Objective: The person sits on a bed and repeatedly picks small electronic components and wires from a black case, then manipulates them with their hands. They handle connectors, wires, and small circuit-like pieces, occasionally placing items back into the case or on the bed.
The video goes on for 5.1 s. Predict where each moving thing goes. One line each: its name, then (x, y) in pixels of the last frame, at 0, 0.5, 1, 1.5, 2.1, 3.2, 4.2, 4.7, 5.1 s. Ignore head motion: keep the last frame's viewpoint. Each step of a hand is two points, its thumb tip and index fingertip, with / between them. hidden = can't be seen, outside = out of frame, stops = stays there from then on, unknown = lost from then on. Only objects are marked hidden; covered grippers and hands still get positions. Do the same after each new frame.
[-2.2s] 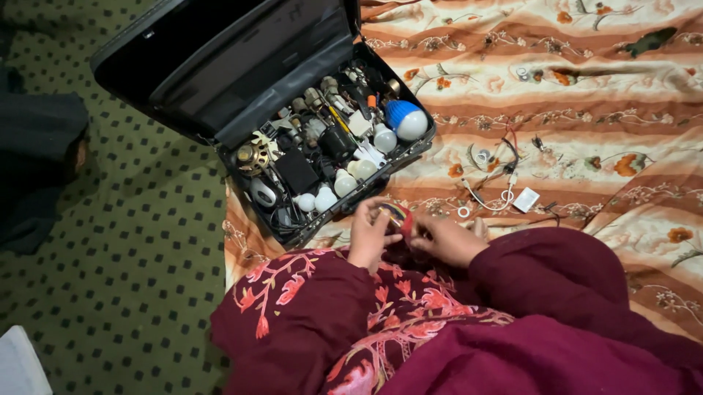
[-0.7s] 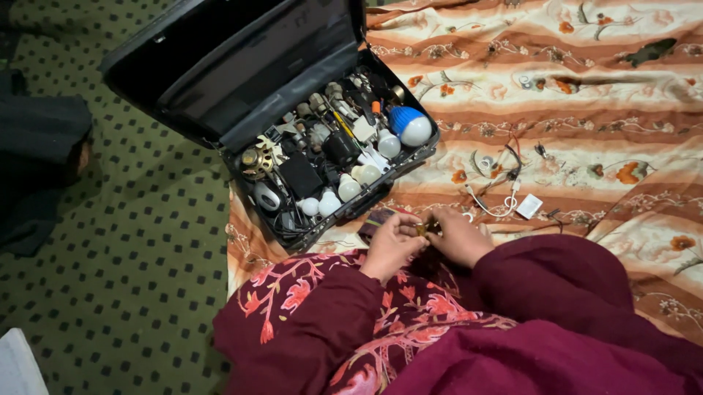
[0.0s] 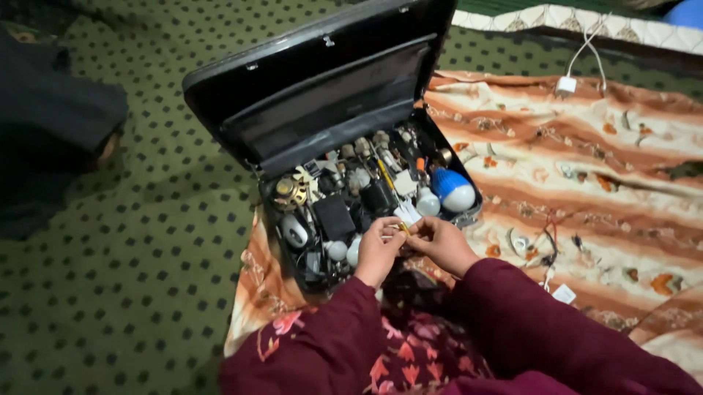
striped maroon cloth: (412, 290) (412, 290) (412, 290) (412, 290) (412, 290) (412, 290) (412, 290) (435, 285) (428, 288)
small brass-colored component: (404, 229) (351, 181) (306, 174) (298, 187) (297, 185) hidden hidden hidden hidden
flat white rectangular battery: (564, 294) (564, 294) (564, 294) (564, 294) (564, 294) (564, 294) (551, 279) (439, 297) (413, 297)
left hand: (402, 233)/(396, 223) (333, 189)/(324, 182) (241, 185)/(225, 182) (237, 187)/(223, 182) (239, 188)/(226, 181) (364, 200)/(367, 192) (470, 295)/(471, 287) (439, 296)/(440, 284) (408, 292)/(408, 277)
right hand: (403, 245)/(409, 236) (349, 188)/(356, 184) (302, 172)/(312, 171) (299, 189)/(306, 185) (303, 180)/(305, 178) (539, 233)/(534, 225) (555, 284)/(557, 270) (471, 292)/(477, 277) (459, 301)/(463, 292)

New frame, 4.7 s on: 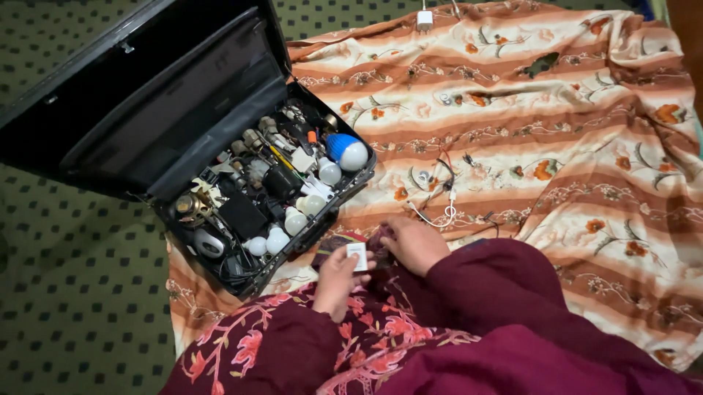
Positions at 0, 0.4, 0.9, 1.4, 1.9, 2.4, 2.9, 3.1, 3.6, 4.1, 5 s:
striped maroon cloth: (365, 246) (364, 250) (340, 250) (343, 245) (355, 252) (346, 246) (343, 247) (344, 247) (350, 239) stops
flat white rectangular battery: (357, 257) (337, 265) (352, 263) (349, 261) (344, 253) (352, 257) (345, 264) (340, 268) (348, 257) (350, 260) (356, 260)
left hand: (355, 256)/(357, 245) (331, 262)/(329, 249) (347, 259)/(348, 246) (335, 253)/(338, 243) (340, 250)/(335, 238) (347, 246)/(350, 240) (335, 249)/(342, 242) (331, 254)/(341, 244) (342, 242)/(346, 228) (341, 244)/(348, 235) (349, 248)/(356, 234)
right hand: (380, 242)/(385, 227) (380, 253)/(384, 243) (365, 270)/(359, 255) (366, 254)/(362, 241) (369, 286)/(357, 272) (363, 253)/(357, 241) (366, 284)/(354, 277) (363, 259)/(357, 251) (361, 274)/(356, 263) (364, 254)/(360, 245) (360, 255)/(356, 245)

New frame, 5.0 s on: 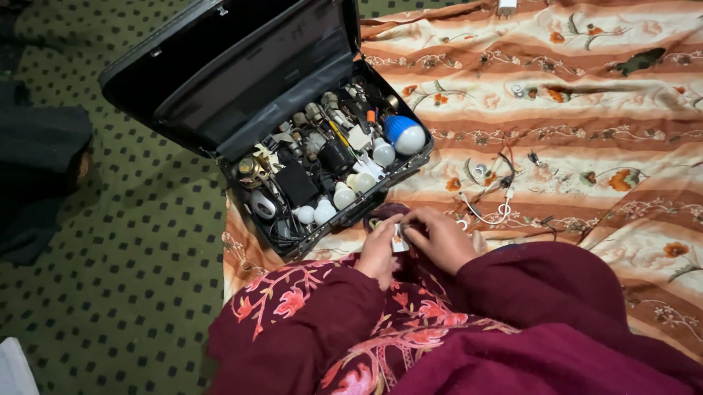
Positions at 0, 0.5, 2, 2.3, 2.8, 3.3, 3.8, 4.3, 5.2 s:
flat white rectangular battery: (399, 238) (380, 233) (296, 193) (260, 179) (242, 177) (241, 193) stops
short white cable: (485, 221) (485, 221) hidden hidden hidden hidden (481, 218) (457, 206) (418, 217)
left hand: (394, 225)/(402, 214) (370, 221)/(378, 211) (283, 200)/(270, 191) (258, 187)/(259, 177) (245, 189)/(245, 178) (321, 196)/(328, 190) (378, 219)/(385, 214) (400, 232)/(407, 227) (408, 243)/(410, 251)
right hand: (405, 233)/(402, 223) (397, 263)/(396, 254) (295, 199)/(303, 194) (266, 183)/(275, 179) (233, 186)/(240, 188) (385, 169)/(391, 166) (484, 201)/(488, 201) (458, 217)/(468, 212) (437, 204)/(438, 206)

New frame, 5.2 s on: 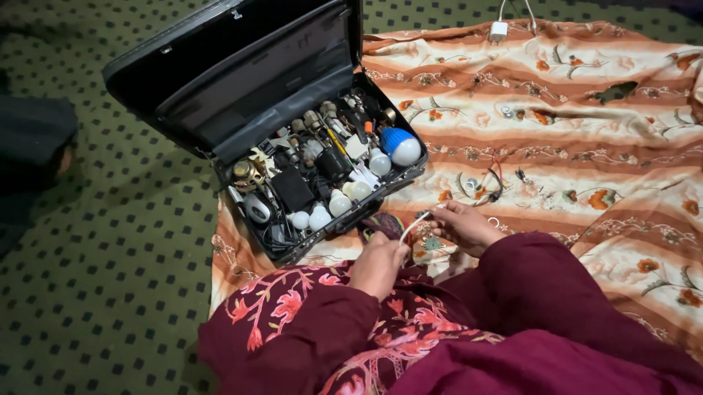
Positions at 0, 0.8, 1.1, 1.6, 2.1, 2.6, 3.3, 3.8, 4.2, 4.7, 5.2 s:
striped maroon cloth: (383, 229) (394, 243) (394, 241) (388, 231) (388, 233) (392, 240) stops
short white cable: (415, 223) (406, 218) (399, 214) (424, 235) (436, 237) (465, 212) (383, 229) (376, 228) (383, 230) (365, 199) (337, 103)
left hand: (406, 248)/(407, 256) (391, 224)/(397, 230) (370, 219)/(381, 222) (423, 260)/(419, 260) (407, 263)/(408, 259) (383, 245)/(385, 237) (354, 205)/(360, 202) (345, 210)/(352, 205) (357, 212)/(363, 208) (327, 204)/(331, 199) (344, 204)/(351, 199)
right hand: (433, 211)/(433, 214) (420, 226)/(428, 233) (418, 233)/(422, 233) (425, 222)/(414, 231) (453, 204)/(444, 211) (486, 189)/(473, 191) (404, 241)/(410, 246) (416, 232)/(419, 215) (404, 244)/(404, 245) (392, 211)/(392, 208) (359, 127)/(360, 132)

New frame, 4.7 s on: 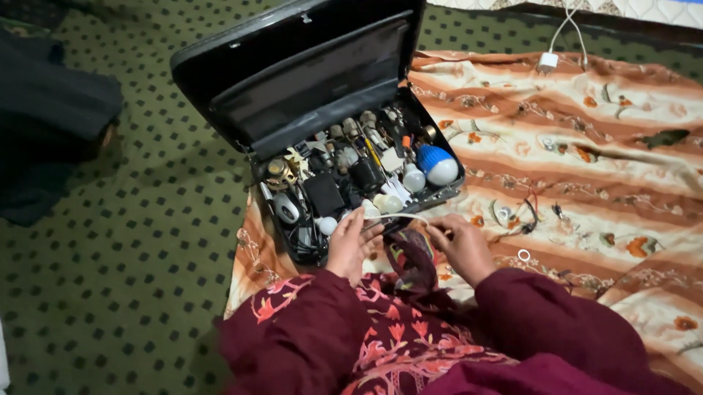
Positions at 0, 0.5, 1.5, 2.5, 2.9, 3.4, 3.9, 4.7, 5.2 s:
short white cable: (402, 215) (388, 118) (388, 145) stops
small white ring: hidden hidden hidden hidden (450, 251) (412, 257) (414, 253) (413, 252) (415, 189)
left hand: (360, 214)/(364, 209) (377, 217)/(384, 212) (384, 222)/(392, 218) (378, 236)/(382, 230) (399, 245)/(402, 239) (408, 253)/(409, 251) (410, 256)/(409, 250) (411, 255)/(409, 252) (402, 247)/(404, 246)
right hand: (426, 231)/(426, 227) (400, 141)/(400, 146) (412, 160)/(414, 155) (481, 267)/(483, 261) (452, 257)/(456, 251) (429, 245)/(428, 243) (421, 256)/(421, 254) (419, 256)/(419, 255) (412, 192)/(417, 189)

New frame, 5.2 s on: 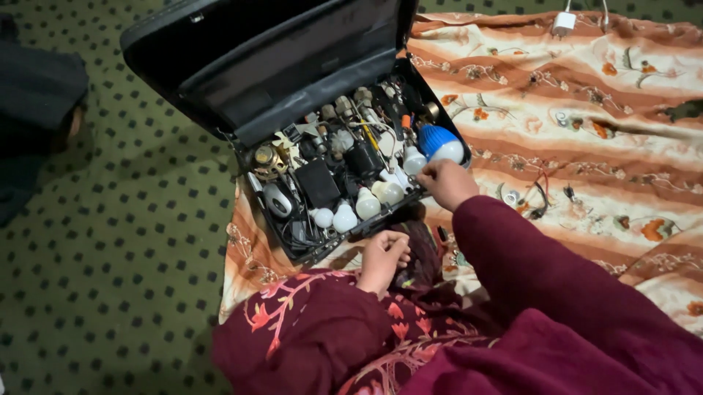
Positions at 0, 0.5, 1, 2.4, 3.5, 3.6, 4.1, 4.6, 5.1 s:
tiny thin metal piece: hidden hidden hidden (431, 248) (434, 266) (437, 264) (433, 263) (441, 255) (424, 205)
left hand: (404, 241)/(406, 239) (411, 241)/(414, 240) (407, 244)/(411, 241) (428, 251)/(431, 251) (431, 269)/(429, 267) (435, 267)/(433, 266) (425, 262)/(424, 257) (433, 266)/(432, 262) (410, 258)/(412, 258)
right hand: (415, 181)/(419, 177) (414, 183)/(417, 184) (537, 187)/(540, 185) (438, 249)/(436, 248) (440, 266)/(439, 264) (443, 263)/(439, 262) (438, 269)/(438, 264) (445, 255)/(441, 253) (423, 207)/(426, 205)

